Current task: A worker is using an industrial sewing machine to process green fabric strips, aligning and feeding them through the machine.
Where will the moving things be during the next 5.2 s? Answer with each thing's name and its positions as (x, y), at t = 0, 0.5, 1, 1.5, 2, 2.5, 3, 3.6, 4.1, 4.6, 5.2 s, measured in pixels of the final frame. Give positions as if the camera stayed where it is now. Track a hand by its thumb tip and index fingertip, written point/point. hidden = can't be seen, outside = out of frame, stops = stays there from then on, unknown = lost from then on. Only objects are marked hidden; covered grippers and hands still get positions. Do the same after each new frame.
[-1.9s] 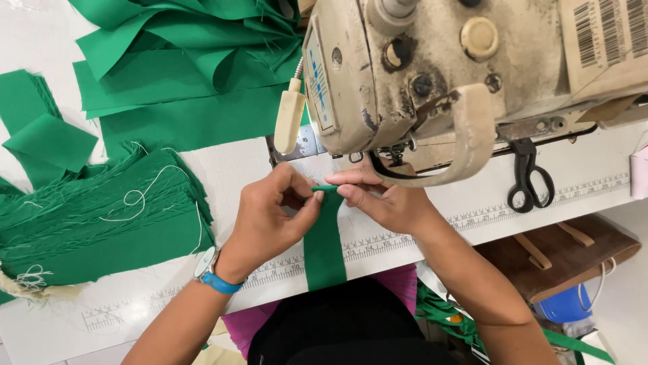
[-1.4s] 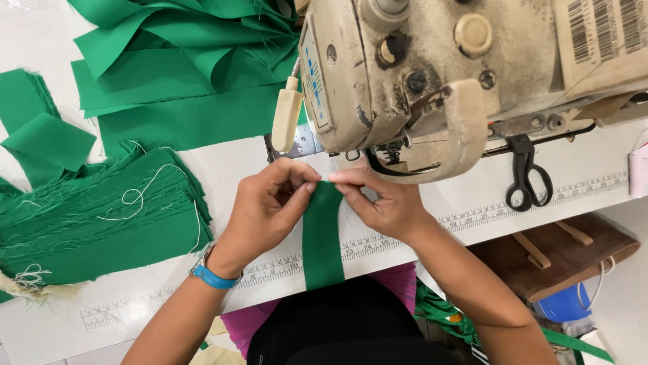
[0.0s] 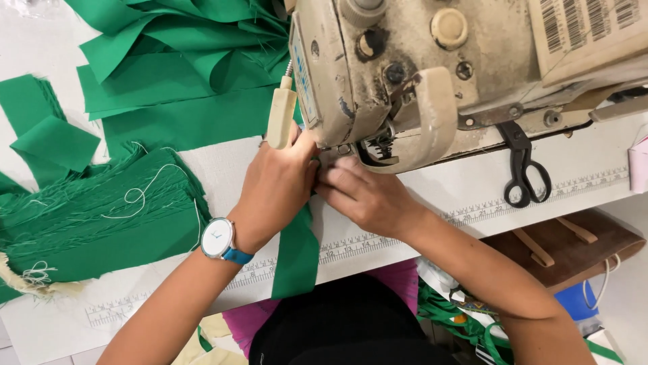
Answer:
green fabric strip: (299, 238) (287, 251) (269, 228) (271, 216) (269, 207) (267, 201) (220, 139) stops
green fabric strip: hidden hidden hidden hidden hidden hidden hidden (147, 236) (293, 257) (320, 237) (319, 237)
left hand: (307, 160)/(311, 152) (309, 183)/(318, 153) (310, 166)/(316, 141) (314, 181)/(320, 151) (303, 175)/(314, 149) (296, 162)/(308, 139) (175, 193)/(178, 185) (148, 215)/(152, 210) (307, 208)/(299, 199) (314, 194)/(315, 188) (312, 188)/(317, 179)
right hand: (322, 186)/(317, 189) (327, 192)/(320, 187) (338, 174)/(318, 161) (343, 179)/(320, 167) (340, 173)/(317, 157) (334, 169)/(309, 150) (344, 184)/(330, 169) (203, 217)/(184, 187) (328, 207)/(319, 210) (338, 189)/(331, 179) (331, 194)/(325, 179)

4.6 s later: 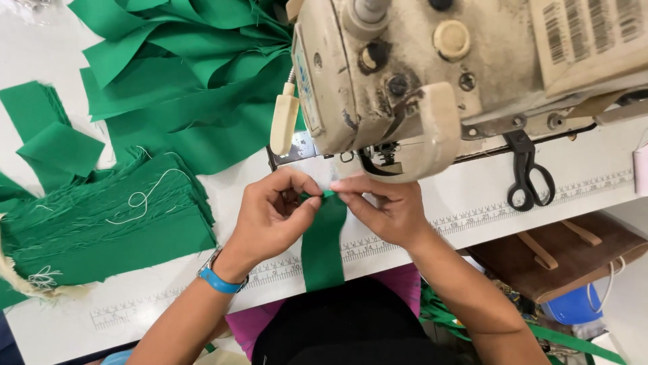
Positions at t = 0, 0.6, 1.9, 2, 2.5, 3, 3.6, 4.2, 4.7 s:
green fabric strip: (323, 241) (322, 241) (329, 241) (330, 242) (328, 237) (325, 244) (309, 235) (307, 252) (267, 217)
left hand: (317, 198)/(318, 192) (315, 192)/(320, 183) (313, 199)/(323, 195) (312, 202)/(320, 198) (307, 198)/(316, 193) (308, 205)/(314, 200) (302, 181)/(304, 175) (314, 173)/(317, 177) (311, 172)/(319, 149)
right hand: (341, 193)/(334, 184) (333, 198)/(328, 183) (342, 200)/(333, 201) (345, 202)/(337, 200) (346, 192)/(334, 186) (339, 200)/(327, 208) (333, 195)/(324, 196) (328, 204)/(329, 204) (336, 187)/(317, 173)

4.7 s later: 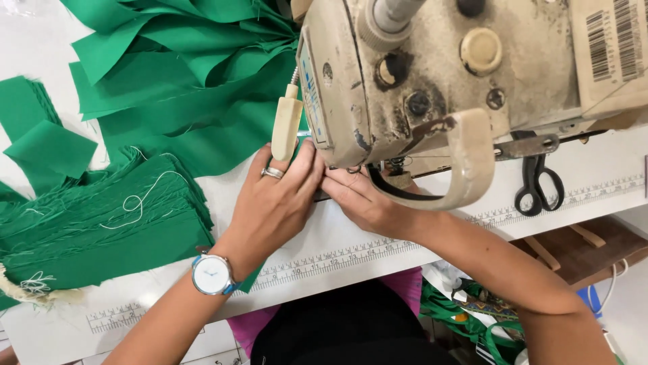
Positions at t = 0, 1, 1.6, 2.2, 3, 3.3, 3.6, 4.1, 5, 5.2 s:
green fabric strip: (268, 223) (264, 216) (266, 215) (265, 216) (268, 215) (266, 214) (267, 213) (260, 203) (204, 133) (226, 114)
pile of sewn green strips: (186, 61) (186, 61) (186, 61) (186, 61) (186, 61) (186, 61) (186, 61) (186, 61) (191, 48) (188, 19)
left hand: (314, 177)/(322, 153) (315, 187)/(318, 148) (305, 191)/(318, 163) (306, 182)/(314, 159) (308, 178)/(312, 160) (309, 179)/(316, 153) (307, 180)/(316, 155) (297, 164)/(309, 141) (184, 235)/(172, 241) (175, 236)/(167, 231)
right hand: (340, 192)/(321, 178) (335, 189)/(318, 171) (339, 185)/(318, 170) (320, 162)/(344, 115) (326, 156)/(331, 152) (326, 157)/(328, 146) (333, 170)/(338, 153) (337, 170)/(344, 166) (185, 150)/(164, 115) (178, 124)/(151, 103)

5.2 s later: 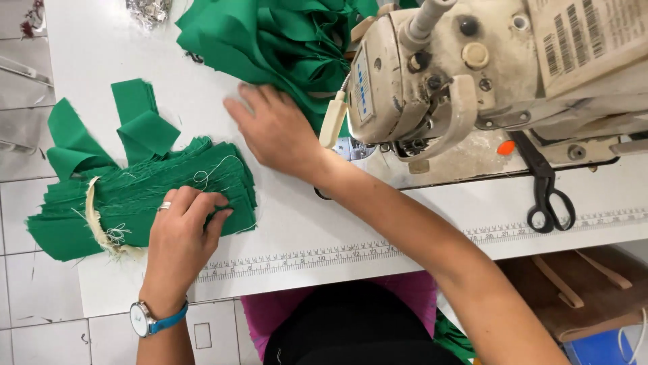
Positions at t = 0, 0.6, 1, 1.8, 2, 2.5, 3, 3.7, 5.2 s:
green fabric strip: (283, 112) (249, 104) stops
green fabric strip: (218, 211) (308, 235) (349, 231) (357, 224) (352, 225) (365, 227) (353, 231) (354, 227) (320, 241)
green fabric strip: hidden hidden hidden (327, 228) (274, 193) (260, 174) stops
left hand: (225, 210)/(220, 204) (296, 222)/(297, 216) (355, 188)/(354, 187) (333, 187)/(329, 182) (246, 127)/(237, 122) (356, 194)/(360, 182) (354, 197)/(352, 193) (354, 188)/(360, 181) (344, 171)/(345, 173)
right hand: (244, 119)/(230, 101) (315, 234)/(307, 208) (376, 191)/(371, 189) (388, 183)/(379, 177) (383, 186)/(378, 179) (380, 185)/(375, 179) (370, 197)/(365, 191) (375, 193)/(373, 187) (360, 192)/(354, 193)

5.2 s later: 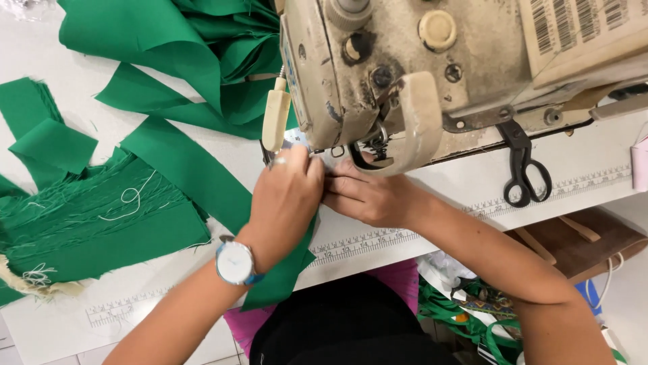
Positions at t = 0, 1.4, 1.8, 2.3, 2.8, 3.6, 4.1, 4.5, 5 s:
green fabric strip: (289, 253) (268, 217) (267, 216) (265, 215) (264, 214) (256, 213) (263, 210) stops
left hand: (309, 167)/(310, 169) (311, 186)/(312, 153) (311, 167)/(310, 148) (307, 171)/(309, 149) (302, 179)/(307, 161) (302, 139)/(314, 142) (325, 149)/(332, 152) (320, 149)/(330, 148) (318, 183)/(323, 161)
right hand: (327, 197)/(321, 196) (341, 172)/(318, 163) (327, 169)/(304, 156) (326, 171)/(310, 163) (328, 176)/(313, 161) (338, 168)/(332, 159) (336, 148)/(349, 149) (329, 154)/(342, 150) (335, 164)/(328, 154)

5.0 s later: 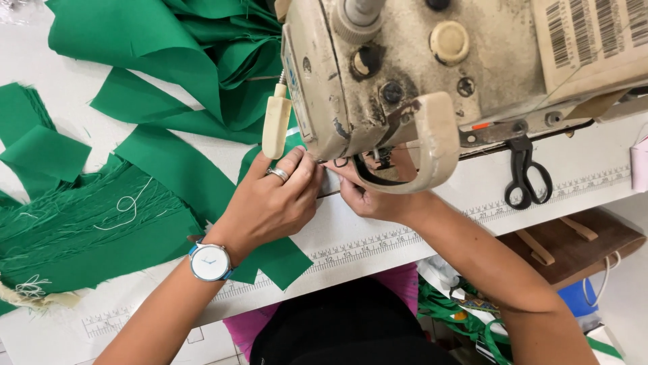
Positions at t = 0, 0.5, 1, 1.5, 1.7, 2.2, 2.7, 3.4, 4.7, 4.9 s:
green fabric strip: (261, 218) (252, 219) (234, 212) (212, 114) (189, 122) stops
green fabric strip: (206, 190) (206, 190) (206, 190) (219, 195) (166, 194) (302, 262) (310, 250) (306, 251) (289, 264) (287, 255)
pile of sewn green strips: (180, 47) (180, 47) (180, 47) (203, 48) (187, 45) stops
left hand: (317, 190)/(322, 167) (302, 178)/(310, 145) (227, 146)/(230, 150) (144, 152)/(131, 133) (142, 194)/(137, 190) (324, 233)/(297, 168) (310, 187)/(313, 180) (308, 186)/(315, 177) (305, 194)/(313, 189) (298, 185)/(308, 176)
right hand: (334, 171)/(327, 161) (339, 161)/(335, 154) (342, 179)/(331, 167) (147, 100)/(129, 51) (160, 132)/(148, 117) (322, 226)/(342, 229) (342, 186)/(335, 178) (338, 187)/(332, 178) (330, 209)/(323, 208) (330, 203)/(318, 202)

